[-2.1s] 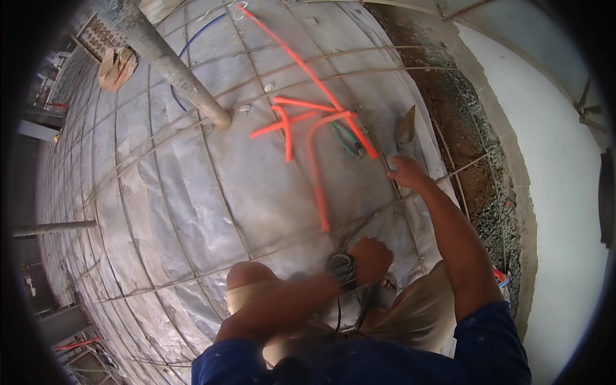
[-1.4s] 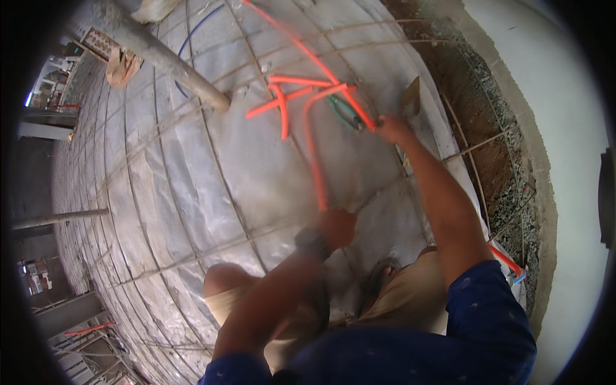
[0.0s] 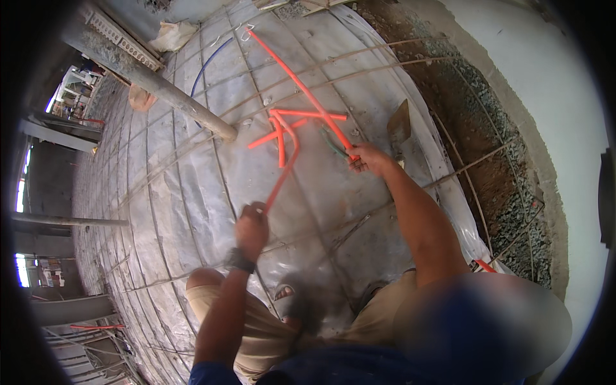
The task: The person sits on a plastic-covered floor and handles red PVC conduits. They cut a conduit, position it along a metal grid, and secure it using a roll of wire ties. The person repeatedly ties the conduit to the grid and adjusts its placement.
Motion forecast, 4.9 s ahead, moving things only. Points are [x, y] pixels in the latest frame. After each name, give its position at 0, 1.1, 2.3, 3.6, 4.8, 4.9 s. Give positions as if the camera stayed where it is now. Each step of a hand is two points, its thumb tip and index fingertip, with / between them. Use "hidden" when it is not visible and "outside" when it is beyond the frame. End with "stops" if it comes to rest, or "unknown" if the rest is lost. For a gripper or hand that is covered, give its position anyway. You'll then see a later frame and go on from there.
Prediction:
long straight red PVC conduit: [300, 86] [251, 101] [251, 101] [251, 101] [278, 99] [274, 98]
bent red PVC conduit with flared end: [289, 166] [300, 172] [375, 154] [386, 147] [403, 182] [404, 185]
left hand: [262, 213]/[263, 206] [203, 165]/[209, 157] [260, 143]/[257, 144] [290, 170]/[289, 170] [315, 142]/[324, 149] [307, 141]/[319, 146]
right hand: [345, 151]/[346, 154] [324, 156]/[330, 164] [278, 163]/[269, 173] [310, 146]/[304, 156] [325, 176]/[320, 185] [324, 173]/[317, 183]

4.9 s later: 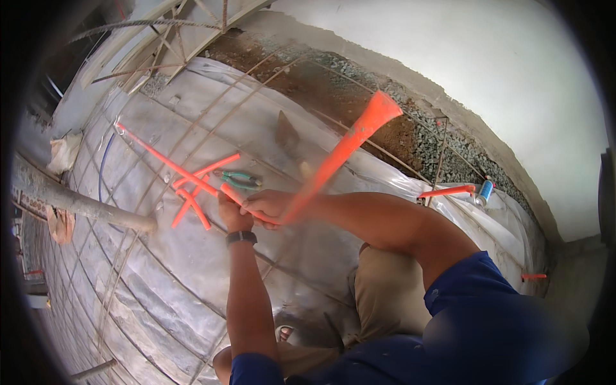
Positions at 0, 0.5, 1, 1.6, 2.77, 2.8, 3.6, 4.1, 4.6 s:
long straight red PVC conduit: [171, 165] [147, 167] [138, 184] [137, 183] [129, 183] [133, 183] [189, 180] [194, 155] [212, 163]
bent red PVC conduit with flared end: [318, 181] [319, 171] [329, 201] [310, 171] [344, 194] [348, 188] [326, 252] [335, 254] [330, 264]
left hand: [217, 193]/[229, 191] [186, 184]/[197, 186] [174, 192]/[188, 186] [180, 194]/[195, 188] [202, 201]/[215, 206] [208, 204]/[221, 209] [267, 229]/[272, 234] [278, 231]/[282, 238] [274, 239]/[278, 246]
right hand: [244, 206]/[244, 219] [242, 212]/[240, 223] [243, 217]/[245, 227] [244, 218]/[255, 227] [286, 199]/[296, 204] [291, 196]/[301, 201] [311, 219]/[317, 216] [317, 222]/[318, 218] [321, 238]/[320, 228]

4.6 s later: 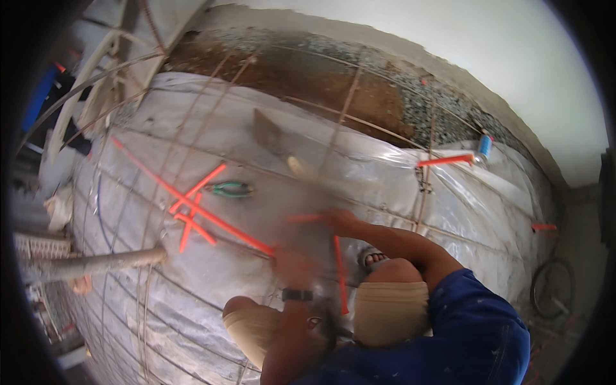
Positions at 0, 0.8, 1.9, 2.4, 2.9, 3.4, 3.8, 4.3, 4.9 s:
long straight red PVC conduit: [193, 206] [190, 204] [198, 202] [205, 206] [202, 204] [217, 198] [251, 210] [274, 158] [326, 129]
bent red PVC conduit with flared end: [339, 250] [346, 244] [483, 193] [476, 136] [452, 121] [455, 120] [436, 117] [435, 113] [461, 152]
left hand: [277, 244]/[284, 250] [265, 241]/[269, 246] [280, 230]/[283, 233] [273, 235]/[277, 237] [266, 234]/[271, 238] [285, 230]/[289, 234] [360, 282]/[363, 286] [381, 273]/[382, 277] [371, 200]/[376, 204]
right hand: [325, 227]/[322, 216] [330, 221]/[327, 209] [460, 186]/[454, 180] [444, 143]/[452, 145] [431, 127]/[433, 129] [433, 134]/[435, 134] [414, 126]/[415, 127] [408, 111]/[411, 111] [449, 146]/[450, 146]

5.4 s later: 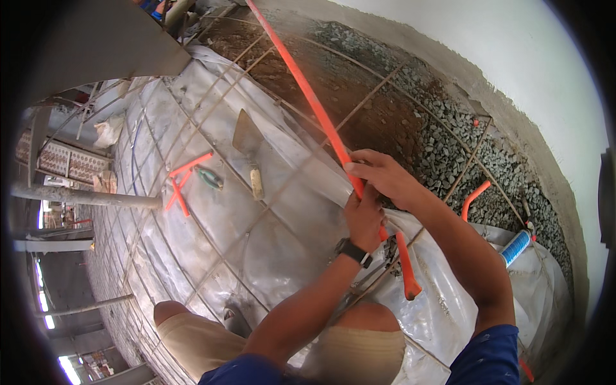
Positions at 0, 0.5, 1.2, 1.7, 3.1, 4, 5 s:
long straight red PVC conduit: [321, 114] [407, 129] [395, 166] [379, 153] [305, 87] [293, 72] [289, 70]
left hand: [372, 185]/[373, 191] [406, 210]/[410, 199] [364, 140]/[372, 148] [362, 131]/[367, 137] [340, 157]/[329, 139] stops
right hand: [352, 166]/[351, 166] [443, 191]/[440, 181] [464, 304]/[475, 313] [448, 258]/[460, 267] [328, 125]/[339, 133] [303, 90]/[311, 101] [321, 108]/[331, 115]

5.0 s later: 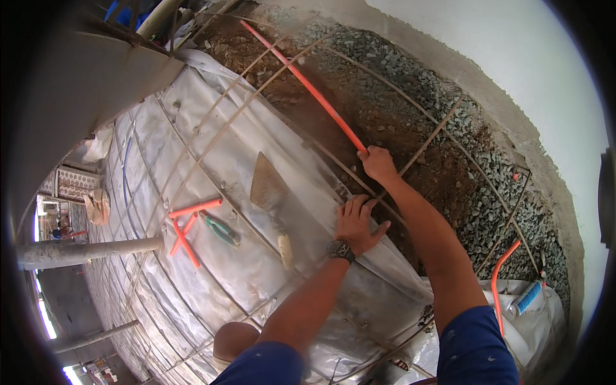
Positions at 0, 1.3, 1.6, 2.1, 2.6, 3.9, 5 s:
long straight red PVC conduit: [317, 94] [338, 124] [337, 121] [344, 127] [344, 128] [349, 136] [349, 136]
right hand: [358, 149]/[367, 156] [404, 214]/[407, 209] [403, 213]/[405, 208] [416, 224]/[415, 223] stops

